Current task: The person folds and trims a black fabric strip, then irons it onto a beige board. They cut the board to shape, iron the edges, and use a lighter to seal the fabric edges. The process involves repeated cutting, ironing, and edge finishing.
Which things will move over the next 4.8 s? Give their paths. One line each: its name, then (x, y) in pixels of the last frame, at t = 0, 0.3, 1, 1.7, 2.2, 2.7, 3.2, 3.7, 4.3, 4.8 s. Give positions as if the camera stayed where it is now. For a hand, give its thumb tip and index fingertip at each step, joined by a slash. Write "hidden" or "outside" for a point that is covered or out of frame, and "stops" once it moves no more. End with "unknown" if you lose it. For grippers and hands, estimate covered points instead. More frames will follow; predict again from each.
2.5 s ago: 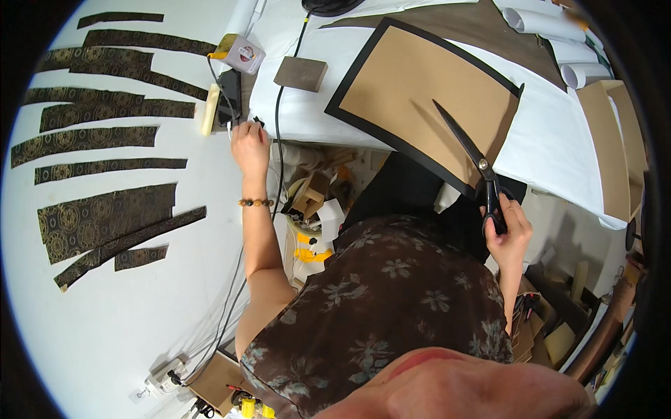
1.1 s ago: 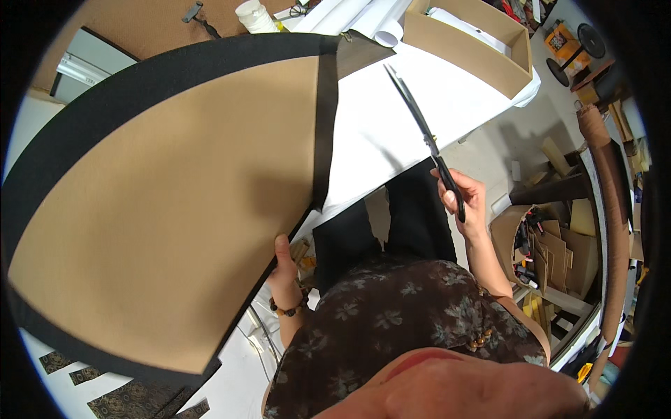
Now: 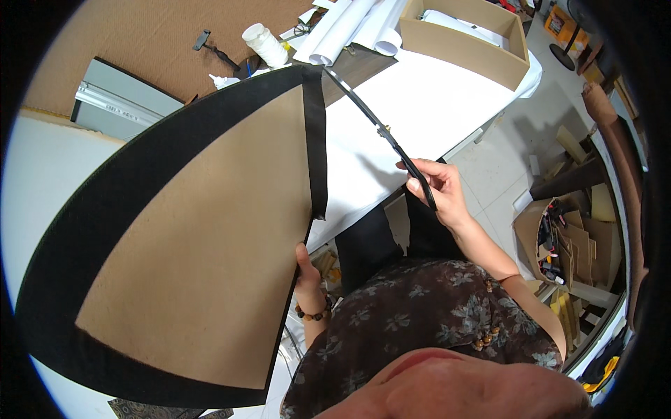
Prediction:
beige board with black fabric border: (204, 241) (212, 243) (213, 247) (226, 255) (225, 255) (225, 260) (227, 263) (232, 269) (230, 269) (237, 190)
large black scissors: (387, 135) (380, 135) (380, 134) (371, 128) (370, 128) (372, 131) (372, 129) (372, 130) (371, 131) (401, 116)
left hand: (302, 245)/(275, 238) (304, 245)/(285, 238) (305, 246)/(286, 238) (309, 246)/(294, 238) (311, 247)/(292, 238) (311, 249)/(291, 241) (310, 250)/(291, 242) (310, 251)/(290, 244) (311, 251)/(292, 245) (318, 237)/(299, 230)
right hand: (406, 183)/(400, 167) (400, 183)/(394, 166) (401, 180)/(394, 166) (391, 173)/(384, 158) (391, 174)/(385, 160) (393, 175)/(386, 160) (394, 175)/(388, 161) (394, 176)/(387, 162) (393, 177)/(387, 163) (419, 169)/(417, 147)

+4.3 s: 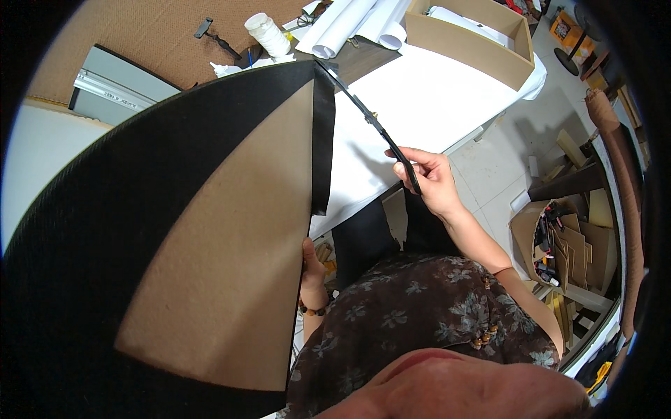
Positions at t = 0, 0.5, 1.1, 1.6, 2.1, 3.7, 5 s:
beige board with black fabric border: (225, 257) (235, 177) (342, 163) (330, 170) (330, 170) (347, 168) (366, 167)
large black scissors: (373, 120) (403, 108) (400, 138) (336, 220) (348, 149) (392, 81) (392, 81)
black and copper cordless iron: hidden hidden (199, 158) (199, 158) (199, 158) (369, 47) (479, 153)
left hand: (307, 241)/(288, 234) (315, 227)/(296, 219) (354, 195)/(357, 187) (297, 213)/(287, 204) (235, 279)/(233, 276) (348, 179)/(340, 154) (420, 146)/(419, 119)
right hand: (394, 169)/(388, 154) (420, 161)/(418, 140) (433, 185)/(431, 159) (404, 226)/(390, 207) (420, 166)/(409, 145) outside (500, 121)/(495, 134)

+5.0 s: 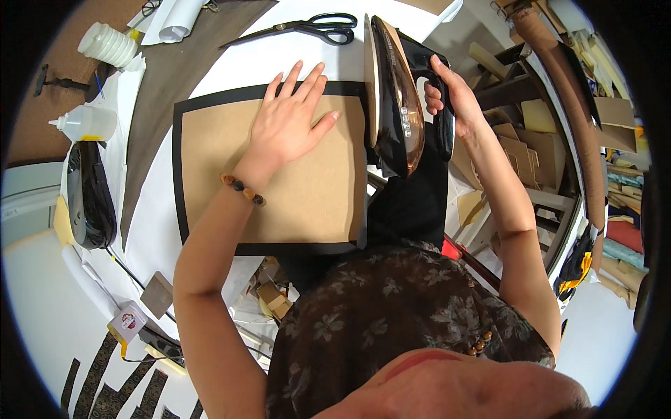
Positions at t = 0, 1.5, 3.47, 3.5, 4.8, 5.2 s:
beige board with black fabric border: (273, 168) (276, 175) (273, 175) (273, 178) (212, 195) (202, 198)
black and copper cordless iron: (404, 94) (378, 132) (363, 195) (362, 187) (320, 187) (309, 186)
left hand: (332, 111)/(321, 75) (329, 114)/(324, 73) (306, 223)/(320, 192) (305, 224)/(319, 193) (250, 192)/(246, 161) (232, 181)/(238, 153)
right hand: (434, 57)/(428, 72) (419, 128)/(418, 106) (403, 224)/(407, 187) (400, 220)/(405, 182) (315, 247)/(301, 223) (291, 241)/(276, 219)

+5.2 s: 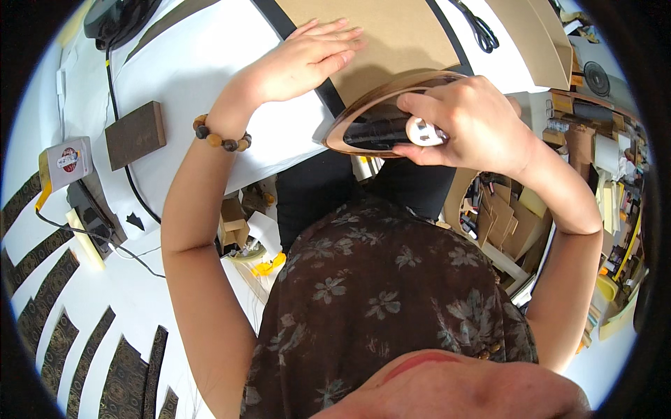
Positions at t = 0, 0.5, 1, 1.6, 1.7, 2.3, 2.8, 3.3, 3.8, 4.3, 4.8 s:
beige board with black fabric border: (369, 37) (377, 43) (377, 43) (377, 43) (377, 43) (381, 43) (372, 47) (367, 45) (356, 35) (349, 29) (355, 25)
black and copper cordless iron: (390, 117) (381, 84) (379, 125) (359, 119) (350, 112) (425, 143) (408, 145) (415, 143) (424, 107) (474, 91) (489, 114)
left hand: (346, 57)/(364, 42) outside/(339, 8) (333, 23)/(345, 17) (323, 11)/(347, 13) outside/(335, 4) (326, 85)/(346, 54) (324, 78)/(349, 55) (321, 70)/(346, 54) (323, 75)/(346, 59) (311, 84)/(328, 52) (392, 109)/(406, 50)
right hand: (411, 143)/(418, 115) (397, 97)/(413, 61) (392, 154)/(395, 128) (372, 136)/(368, 103) (361, 120)/(365, 84) (436, 146)/(433, 118) (414, 145)/(418, 119) (420, 136)/(428, 110) (433, 100)/(441, 78) (490, 87)/(499, 70) (490, 132)/(495, 107)

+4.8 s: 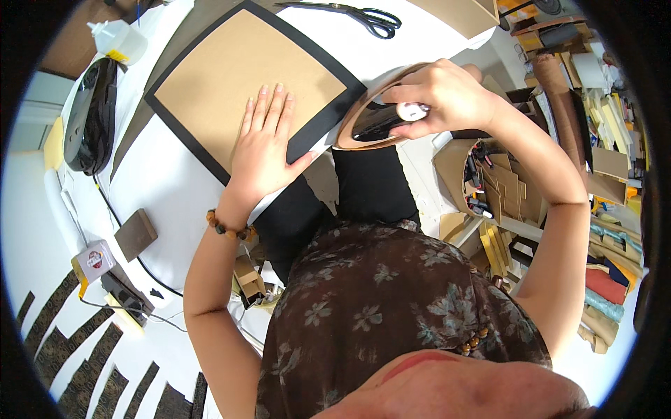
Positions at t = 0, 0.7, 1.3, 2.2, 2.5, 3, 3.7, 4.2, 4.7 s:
black and copper cordless iron: (390, 110) (315, 84) (460, 106) (438, 119) (409, 108) (442, 128) (421, 104) (370, 90) (353, 95)
left hand: (311, 149)/(294, 94) (263, 129)/(218, 84) (339, 86)/(339, 84) (211, 252)/(208, 252) (224, 290)/(216, 284) (352, 109)/(344, 61) (266, 88)/(270, 91) (227, 134)/(228, 113) (221, 139)/(230, 116)
right hand: (401, 127)/(393, 100) (313, 86)/(321, 57) (476, 100)/(489, 95) (449, 117)/(458, 102) (420, 103)/(421, 82) (450, 120)/(460, 103) (431, 104)/(434, 83) (378, 92)/(372, 69) (371, 103)/(372, 80)

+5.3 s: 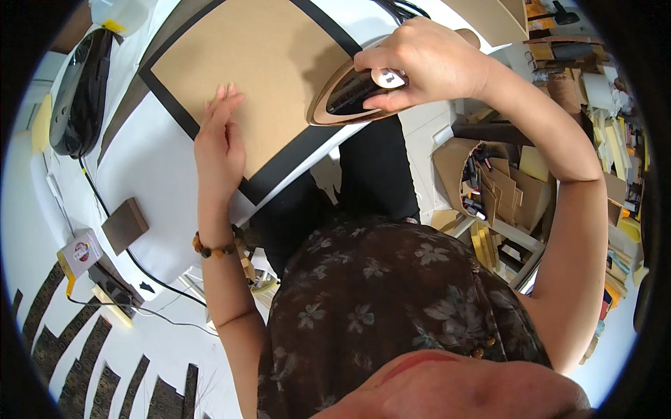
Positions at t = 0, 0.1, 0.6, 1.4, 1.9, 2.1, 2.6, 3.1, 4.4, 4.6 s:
beige board with black fabric border: (257, 84) (258, 82) (255, 88) (252, 78) (254, 76) (257, 76) (263, 81) (218, 80) (217, 410) (207, 402)
black and copper cordless iron: (362, 91) (376, 101) (316, 111) (348, 87) (398, 82) (359, 69) (479, 54) (500, 37) (43, 117) (69, 75)
left hand: (228, 122)/(241, 98) (227, 120)/(241, 97) (222, 116)/(227, 92) (225, 117)/(223, 92) (230, 120)/(229, 95) (211, 128)/(216, 107) (345, 129)/(344, 86) (198, 138)/(211, 96) outside outside
right hand: (384, 102)/(377, 70) (401, 109)/(386, 76) (328, 117)/(326, 81) (340, 86)/(352, 54) (383, 80)/(408, 57) (327, 63)/(334, 31) (501, 30)/(509, 23) (525, 39)/(536, 39) unknown

